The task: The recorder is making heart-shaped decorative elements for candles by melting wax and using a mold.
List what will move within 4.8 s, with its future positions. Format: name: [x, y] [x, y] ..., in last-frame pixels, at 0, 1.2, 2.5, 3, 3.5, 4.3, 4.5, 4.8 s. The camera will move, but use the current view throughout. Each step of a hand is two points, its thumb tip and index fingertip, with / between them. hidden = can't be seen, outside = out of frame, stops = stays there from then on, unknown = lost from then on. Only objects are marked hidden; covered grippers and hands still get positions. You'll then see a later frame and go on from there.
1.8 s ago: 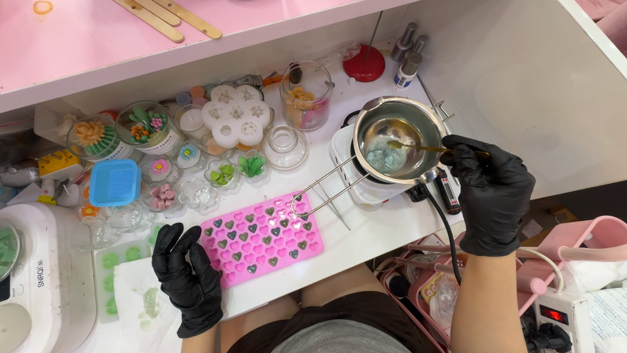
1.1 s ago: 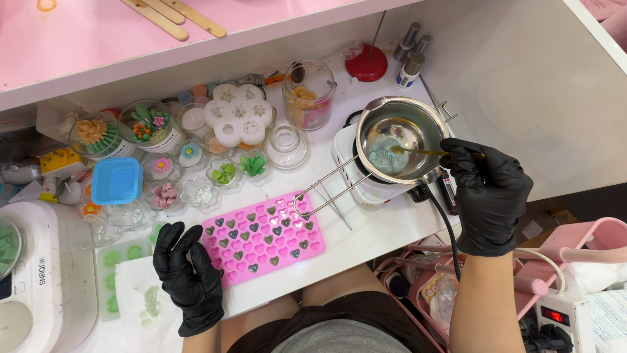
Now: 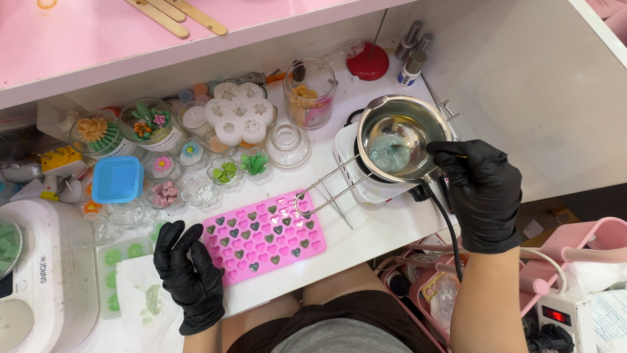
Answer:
long gold spoon: [427, 149] [415, 145] [412, 144] [411, 145] [433, 138] [424, 153] [424, 158] [425, 161]
right hand: [448, 156]/[444, 143] [428, 146]/[425, 133] [431, 149]/[416, 139] [435, 149]/[419, 140] [446, 142]/[438, 131] [438, 156]/[432, 143] [439, 165]/[425, 149] [440, 166]/[432, 152]

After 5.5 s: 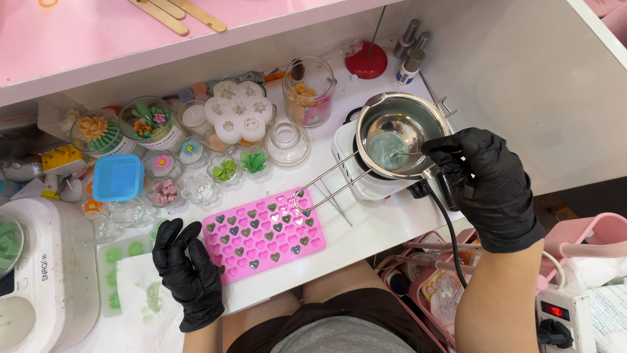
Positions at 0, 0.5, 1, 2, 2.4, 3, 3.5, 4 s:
long gold spoon: [426, 153] [427, 154] [438, 147] [434, 154] [442, 145] [452, 141] [473, 148] [445, 153]
left hand: [194, 242]/[196, 227] [194, 242]/[195, 227] [195, 242]/[195, 227] [194, 242]/[192, 227] [287, 181]/[289, 163] [360, 196]/[346, 177] [366, 202]/[364, 184] [363, 211]/[361, 196]
right hand: [448, 165]/[442, 146] [448, 165]/[445, 145] [459, 147]/[450, 139] [456, 145]/[452, 135] [467, 144]/[461, 136] [477, 143]/[471, 132] [528, 145]/[506, 143] [479, 149]/[466, 144]

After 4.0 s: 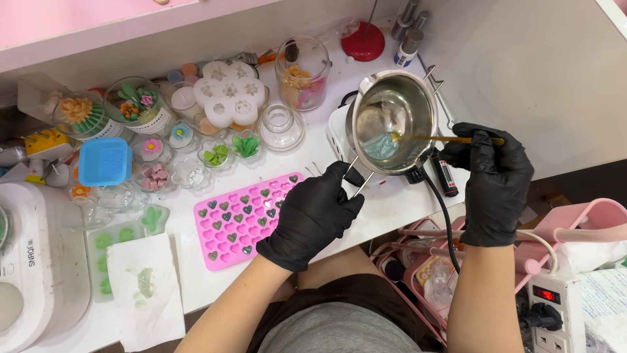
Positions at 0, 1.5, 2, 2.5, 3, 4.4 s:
steel melting pot with wire handle: [393, 123] [236, 213] [231, 213] [216, 209] [216, 208] [262, 203]
long gold spoon: [447, 139] [303, 204] [311, 198] [344, 197] [357, 196] [336, 193]
left hand: [361, 199]/[359, 184] [230, 300]/[219, 279] [231, 296]/[220, 276] [222, 295]/[212, 276] [222, 295]/[211, 278] [258, 286]/[247, 270]
right hand: [482, 135]/[469, 129] [327, 194]/[321, 190] [341, 185]/[331, 183] [375, 187]/[364, 184] [388, 189]/[377, 186] [367, 188]/[357, 184]

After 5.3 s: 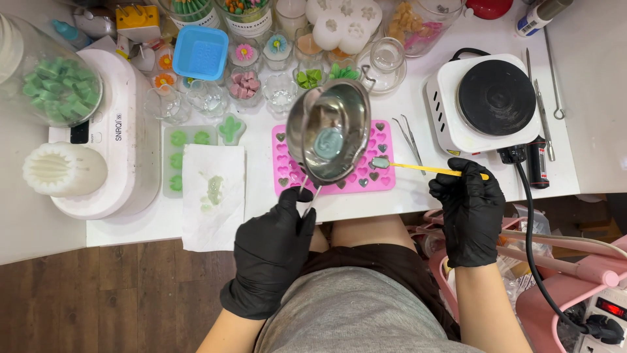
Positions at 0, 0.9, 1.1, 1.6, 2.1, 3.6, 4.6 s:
steel melting pot with wire handle: [328, 131] [315, 126] [325, 134] [365, 159] [313, 150] [208, 149] [232, 148]
long gold spoon: [430, 169] [433, 171] [427, 162] [421, 167] [369, 156] [337, 148] [312, 145]
left hand: [312, 213]/[305, 195] [302, 210]/[294, 190] [308, 215]/[301, 196] [332, 237]/[326, 222] [295, 234]/[287, 216] [222, 234]/[208, 219] [235, 233]/[221, 215]
right hand: [472, 169]/[456, 164] [466, 176]/[458, 170] [468, 166]/[455, 160] [458, 170]/[450, 168] [407, 148]/[394, 145] [370, 139]/[360, 137] [346, 134]/[333, 133]

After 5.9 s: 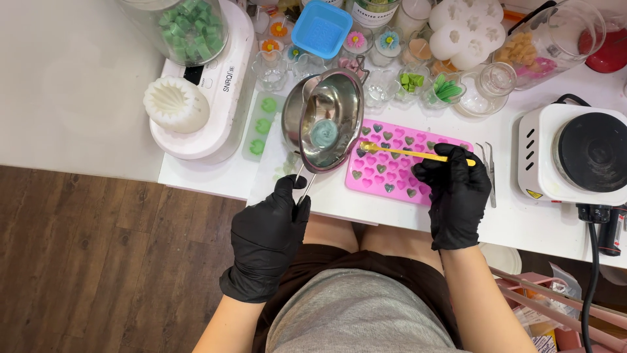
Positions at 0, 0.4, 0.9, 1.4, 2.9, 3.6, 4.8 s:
steel melting pot with wire handle: [324, 120] [344, 130] [346, 162] [373, 159] [417, 125] [417, 127] [444, 131]
long gold spoon: [418, 154] [413, 151] [369, 206] [432, 189] [492, 180] [493, 181] [479, 175]
left hand: [305, 199]/[299, 180] [315, 210]/[310, 190] [310, 242]/[310, 212] [332, 233]/[331, 206] [377, 197]/[379, 175] [376, 198]/[378, 176] [396, 200]/[397, 175]
right hand: [457, 157]/[445, 151] [449, 167]/[444, 153] [391, 250]/[390, 232] [458, 206]/[448, 193] [535, 195]/[517, 184] [524, 199]/[521, 189] [521, 187]/[503, 179]

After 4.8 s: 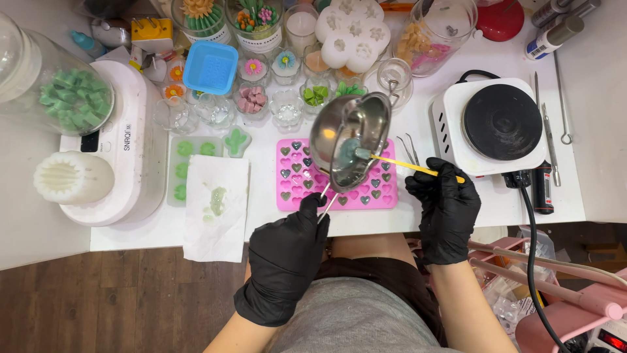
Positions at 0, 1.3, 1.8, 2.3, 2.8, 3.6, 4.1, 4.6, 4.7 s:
steel melting pot with wire handle: [351, 140] [270, 130] [266, 149] [290, 171] [292, 171] [239, 164] [239, 165] [249, 166] [260, 165]
long gold spoon: [409, 166] [428, 165] [406, 152] [357, 170] [352, 178] [382, 179] [375, 183] [375, 179] [376, 170]
left hand: [324, 220]/[318, 194] [268, 218]/[259, 198] [258, 243]/[249, 220] [267, 261]/[257, 235] [271, 256]/[261, 235] [234, 252]/[226, 231] [234, 251]/[225, 231] [242, 247]/[231, 227] [248, 246]/[238, 226]
right hand: [448, 170]/[433, 165] [455, 172]/[450, 164] [452, 158]/[437, 148] [388, 177]/[385, 166] [388, 173]/[373, 170] [418, 177]/[404, 173] [410, 181]/[398, 178] [409, 180]/[401, 173] [412, 171]/[399, 166]

